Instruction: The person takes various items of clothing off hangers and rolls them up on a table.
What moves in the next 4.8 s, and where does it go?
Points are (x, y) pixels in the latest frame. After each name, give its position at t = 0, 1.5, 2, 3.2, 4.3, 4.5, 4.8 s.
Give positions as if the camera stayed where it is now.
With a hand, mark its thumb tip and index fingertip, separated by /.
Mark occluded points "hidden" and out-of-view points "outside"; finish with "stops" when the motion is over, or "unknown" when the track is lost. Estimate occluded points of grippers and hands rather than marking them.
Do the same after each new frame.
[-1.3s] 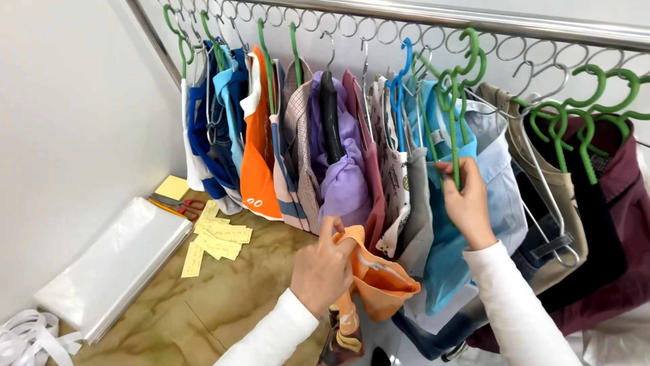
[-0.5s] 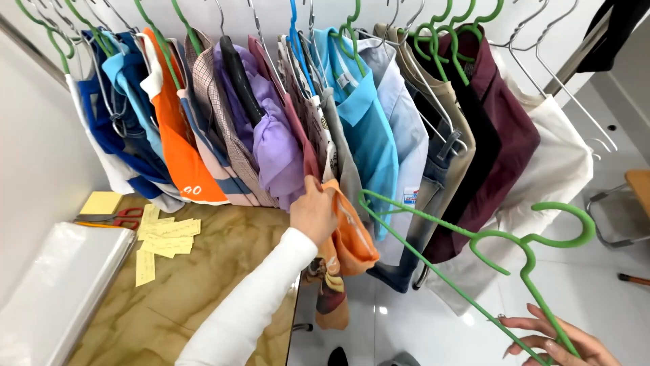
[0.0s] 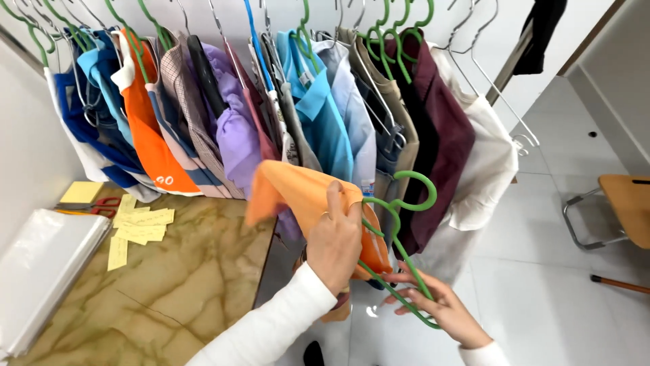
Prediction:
light orange printed T-shirt: (300, 198) (452, 274) (410, 219) (308, 66) (322, 200) stops
green plastic hanger: (396, 242) (491, 215) (508, 196) (311, 28) hidden hidden hidden
left hand: (347, 221)/(350, 199) (380, 235)/(358, 228) (344, 170)/(343, 171) (327, 96)/(322, 86) (278, 260)/(272, 251) outside/(229, 355) outside
right hand: (410, 292)/(397, 256) (490, 240)/(499, 229) (533, 228)/(532, 228) (309, 54)/(313, 50) (340, 211)/(331, 212) (314, 239)/(305, 244) (263, 285)/(255, 293)

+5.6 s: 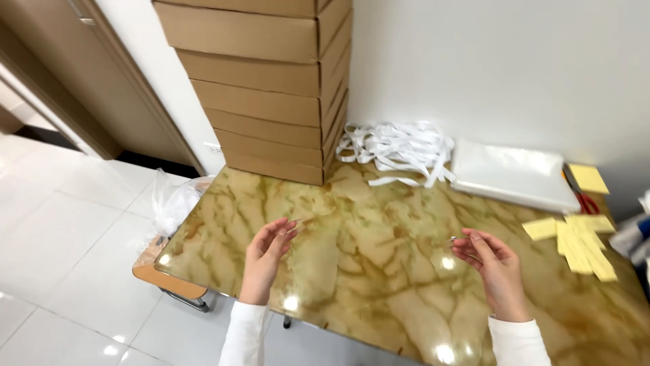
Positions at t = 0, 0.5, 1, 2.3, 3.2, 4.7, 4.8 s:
flat cardboard box: hidden hidden outside outside (397, 194) (285, 220) (285, 218)
left hand: (282, 231)/(286, 220) (187, 67)/(197, 63) outside outside (257, 184)/(271, 163) (204, 233)/(193, 262) (197, 230)/(189, 254)
right hand: (477, 236)/(465, 232) (406, 44)/(401, 36) outside outside (490, 334)/(492, 305) (357, 241)/(350, 253) (360, 241)/(352, 253)

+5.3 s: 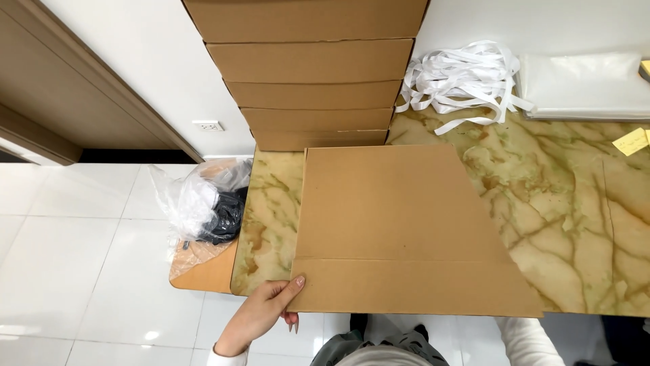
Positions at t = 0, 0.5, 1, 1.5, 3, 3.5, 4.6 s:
flat cardboard box: (396, 229) (383, 227) (386, 226) (406, 184) (401, 179) (400, 197) (386, 168)
left hand: (302, 277)/(304, 307) (297, 270)/(296, 296) (298, 256)/(295, 246) (269, 201)/(260, 175) (236, 140)/(276, 119) (279, 182)/(274, 158) (271, 300)/(269, 262)
right hand: (483, 236)/(473, 238) (478, 237)/(468, 234) (488, 254)/(477, 242) (566, 205)/(540, 174) (571, 124)/(545, 102) (526, 181)/(521, 147) (529, 225)/(511, 194)

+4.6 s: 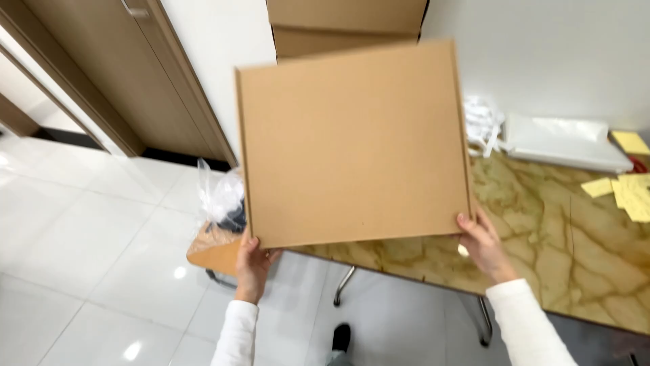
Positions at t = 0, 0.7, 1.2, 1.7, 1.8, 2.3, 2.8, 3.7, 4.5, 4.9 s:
flat cardboard box: (353, 147) outside outside outside outside hidden hidden hidden hidden hidden
left hand: (256, 238)/(261, 218) outside outside outside outside (301, 174)/(303, 162) (273, 289)/(280, 272) outside outside/(418, 334) (612, 337)/(556, 295)
right hand: (462, 217)/(455, 198) outside outside outside outside (400, 160)/(395, 156) (346, 234)/(338, 231) outside/(351, 357) outside/(641, 335) outside

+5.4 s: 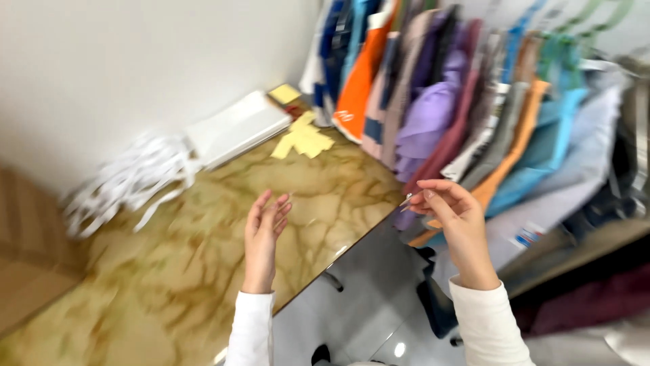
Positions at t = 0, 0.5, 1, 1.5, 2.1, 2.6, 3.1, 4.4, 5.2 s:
left hand: (272, 205)/(271, 191) (499, 225)/(513, 227) outside outside outside outside (619, 359)/outside (467, 343)/(472, 365) outside
right hand: (431, 190)/(421, 184) (648, 317)/(639, 300) outside outside outside outside outside outside/(488, 323) (393, 302)/(376, 301)

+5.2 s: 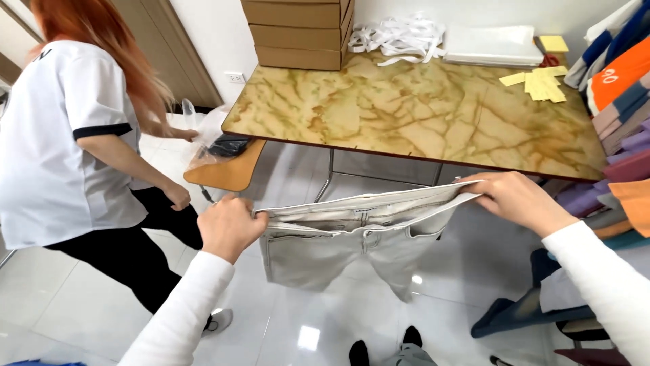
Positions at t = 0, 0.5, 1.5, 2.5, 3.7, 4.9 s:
off-white jeans: (355, 239) (418, 234) (455, 205) (364, 170) (370, 139) (366, 142)
left hand: (260, 216)/(248, 217) (312, 198)/(327, 177) (379, 180)/(375, 181) (397, 124)/(392, 139) (376, 77)/(380, 56) (243, 96)/(229, 109)
right hand: (475, 201)/(463, 190) (554, 174)/(528, 160) (566, 161)/(568, 164) (407, 137)/(400, 134) (383, 211)/(398, 202) (438, 130)/(438, 126)

